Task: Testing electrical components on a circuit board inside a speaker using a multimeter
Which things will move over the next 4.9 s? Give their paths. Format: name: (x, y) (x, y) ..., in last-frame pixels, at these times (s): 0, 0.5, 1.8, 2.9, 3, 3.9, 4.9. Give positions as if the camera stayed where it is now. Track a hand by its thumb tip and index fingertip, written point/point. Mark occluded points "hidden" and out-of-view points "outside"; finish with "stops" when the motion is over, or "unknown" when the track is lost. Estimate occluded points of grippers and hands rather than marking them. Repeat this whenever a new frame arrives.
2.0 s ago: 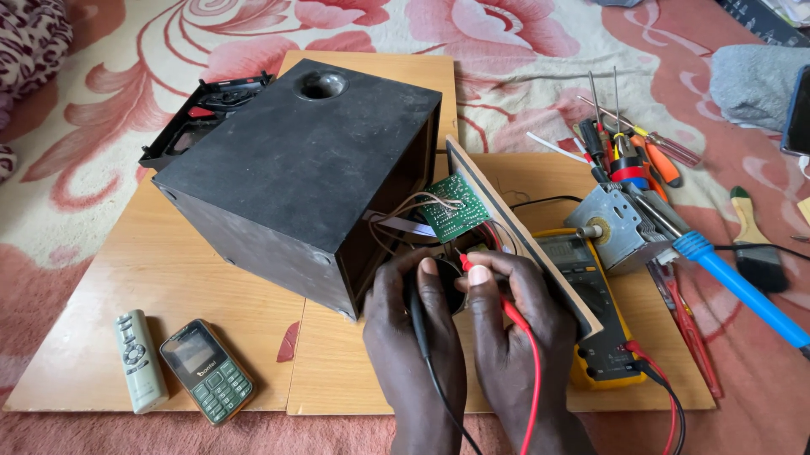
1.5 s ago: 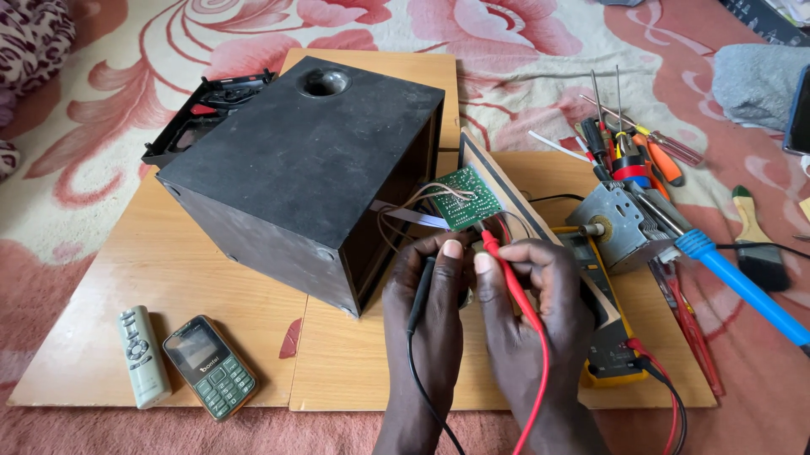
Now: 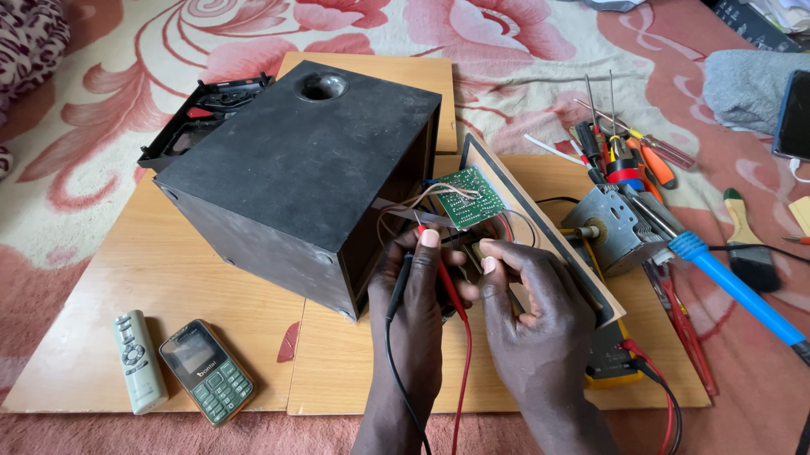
red multimeter probe: (440, 268) (421, 230) (458, 245) (435, 264) (432, 247) (415, 245) (402, 241)
black multimeter probe: (400, 283) (402, 285) (422, 299) (466, 256) (464, 254) hidden (458, 280)
wooden speaker panel with green circuit board: (532, 225) (531, 225) (531, 228) (532, 228) (533, 226) (533, 226) (518, 234)
left hand: (426, 236)/(441, 231) (419, 236)/(432, 218) (413, 280)/(406, 240) (445, 253)/(450, 220) (440, 247)/(440, 214) (433, 229)/(436, 217) (420, 224)/(429, 214)
right hand: (493, 260)/(486, 247) (492, 261)/(484, 247) (474, 275)/(469, 258) (489, 265)/(481, 253) (489, 265)/(480, 251) (484, 263)/(477, 248) (452, 289)/(449, 269)

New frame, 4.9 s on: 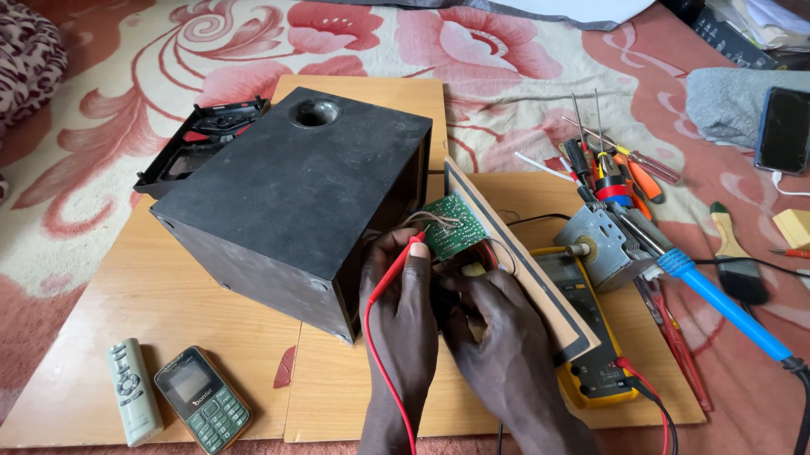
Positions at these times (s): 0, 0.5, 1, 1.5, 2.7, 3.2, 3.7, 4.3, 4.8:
red multimeter probe: (396, 264) (376, 255) (386, 253) (390, 256) (397, 258) stops
black multimeter probe: (453, 301) (445, 300) (449, 298) (449, 294) (453, 297) (455, 295) (445, 305) (451, 283) (446, 284)
left hand: (414, 248)/(422, 238) (393, 232)/(410, 218) (407, 236)/(420, 227) (412, 241)/(422, 235) (422, 244)/(427, 240) stops
right hand: (447, 310)/(443, 290) (454, 318)/(441, 297) (460, 310)/(449, 296) (459, 310)/(450, 292) (454, 314)/(446, 288) (455, 311)/(446, 288) (441, 317)/(431, 302) (462, 295)/(461, 267) (449, 295)/(468, 241)

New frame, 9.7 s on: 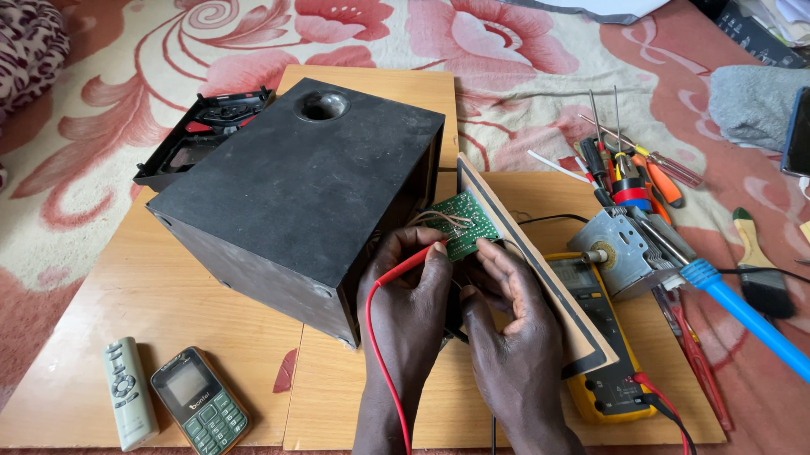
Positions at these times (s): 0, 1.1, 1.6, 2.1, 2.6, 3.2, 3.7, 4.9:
red multimeter probe: (409, 263) (411, 261) (414, 261) (414, 261) (416, 260) (416, 260) (421, 262) (428, 261)
left hand: (436, 247)/(443, 244) (439, 247)/(445, 242) (443, 244)/(448, 239) (442, 244)/(448, 240) (447, 244)/(451, 240) (446, 244)/(451, 238) (452, 244)/(455, 239) (458, 243)/(460, 237)

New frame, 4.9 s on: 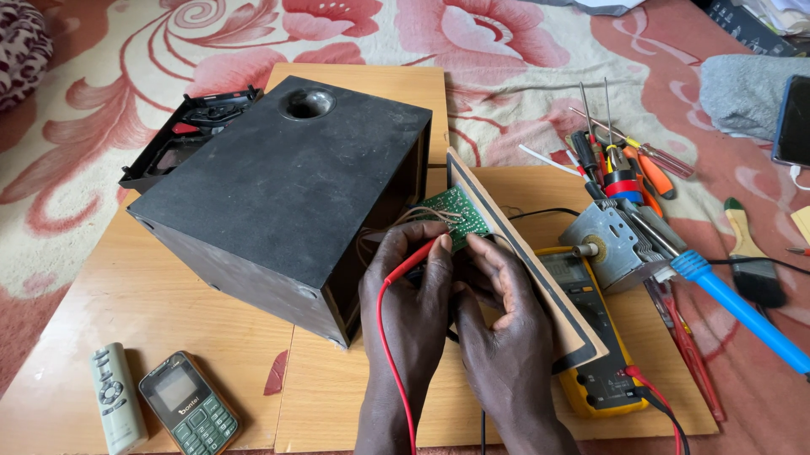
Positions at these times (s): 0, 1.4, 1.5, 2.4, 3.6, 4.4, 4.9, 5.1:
right hand: (460, 290)/(468, 236) (462, 288)/(468, 236) (461, 288)/(468, 236) (487, 295)/(475, 270) (479, 302)/(465, 298) (472, 292)/(470, 283) (474, 289)/(470, 276) (475, 291)/(468, 282)

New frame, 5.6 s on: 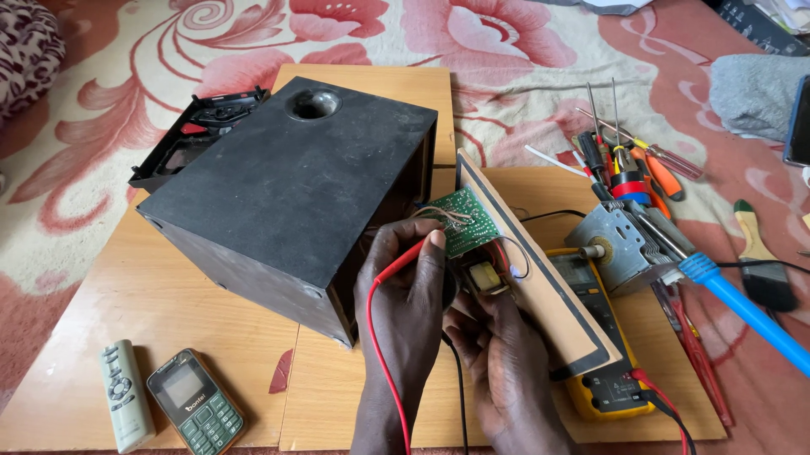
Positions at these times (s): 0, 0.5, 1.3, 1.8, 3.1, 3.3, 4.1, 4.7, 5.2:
wooden speaker panel with green circuit board: (526, 257) (523, 255) (520, 255) (519, 256) (511, 259) stops

